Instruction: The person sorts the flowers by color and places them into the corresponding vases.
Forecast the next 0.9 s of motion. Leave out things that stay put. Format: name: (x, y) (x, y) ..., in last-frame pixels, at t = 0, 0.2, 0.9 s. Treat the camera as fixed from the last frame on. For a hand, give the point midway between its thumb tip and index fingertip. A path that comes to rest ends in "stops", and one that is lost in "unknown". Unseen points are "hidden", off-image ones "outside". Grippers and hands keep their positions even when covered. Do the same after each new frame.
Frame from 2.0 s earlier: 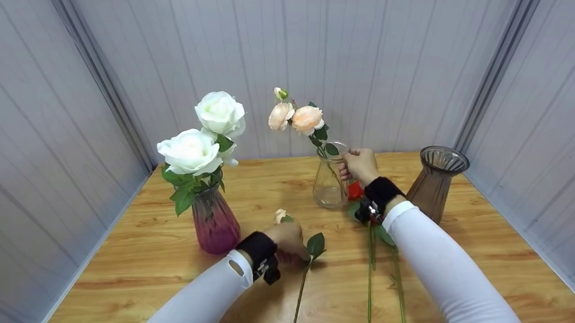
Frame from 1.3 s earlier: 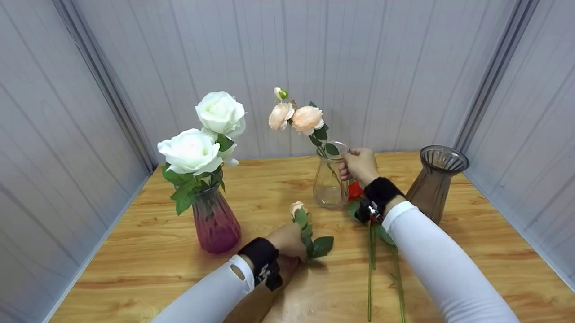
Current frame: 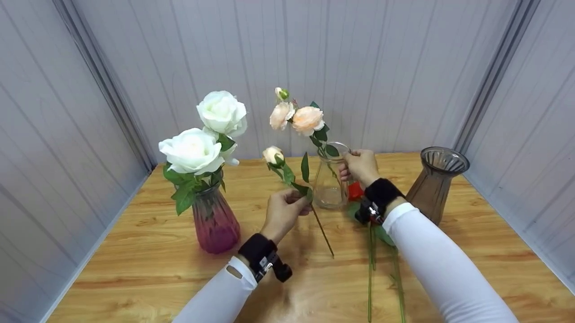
single peach rose: (298, 187) (295, 181) (284, 173)
left hand: (306, 196) (306, 192) (298, 183)

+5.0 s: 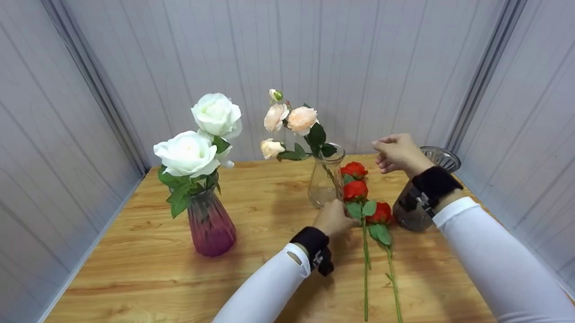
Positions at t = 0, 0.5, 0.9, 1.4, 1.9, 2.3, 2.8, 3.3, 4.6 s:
red rose: (364, 224) (364, 224) (364, 224) (364, 224) (363, 223) (366, 212) (371, 196) (365, 177) (331, 159)
left hand: (352, 223) (360, 230) (367, 229) (367, 233) (363, 226) (367, 221) (376, 204) (373, 185) (347, 161)
right hand: (369, 142) (409, 139) (441, 146) (448, 156) stops

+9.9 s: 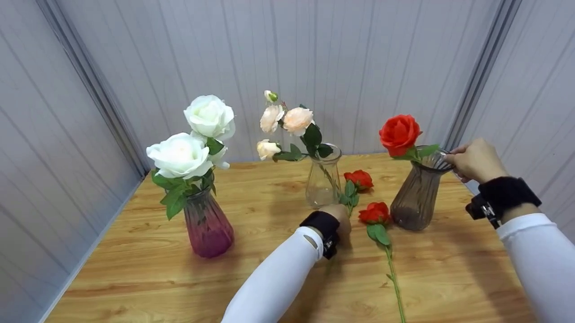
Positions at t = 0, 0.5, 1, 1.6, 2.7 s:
red rose: (352, 201) (349, 203) (354, 195) (358, 176) (342, 144)

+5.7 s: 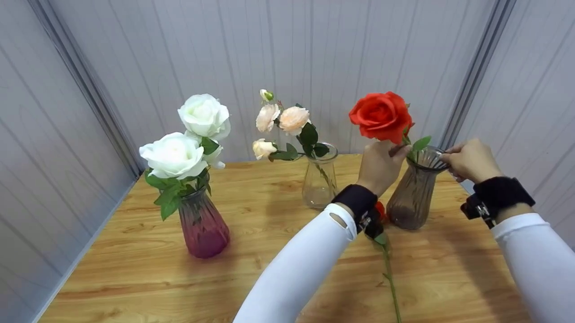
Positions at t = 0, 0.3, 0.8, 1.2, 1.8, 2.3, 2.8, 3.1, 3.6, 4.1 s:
red rose: hidden (404, 147) (413, 150) (408, 145) (415, 153) (431, 164) stops
red rose: (385, 248) (385, 248) (385, 248) (385, 248) (385, 248) (385, 248) (385, 248) (385, 247) (378, 241) (374, 225)

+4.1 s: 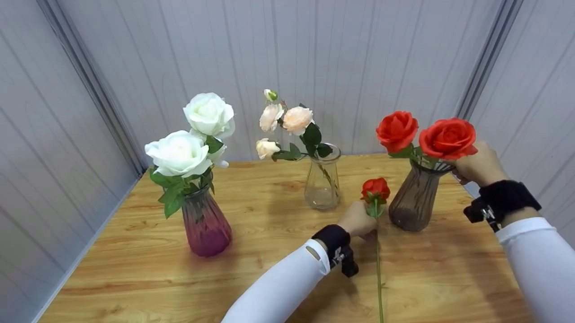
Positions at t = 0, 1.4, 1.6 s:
red rose: (376, 226) (367, 178) (362, 168)
left hand: (373, 220) (368, 178) (366, 172)

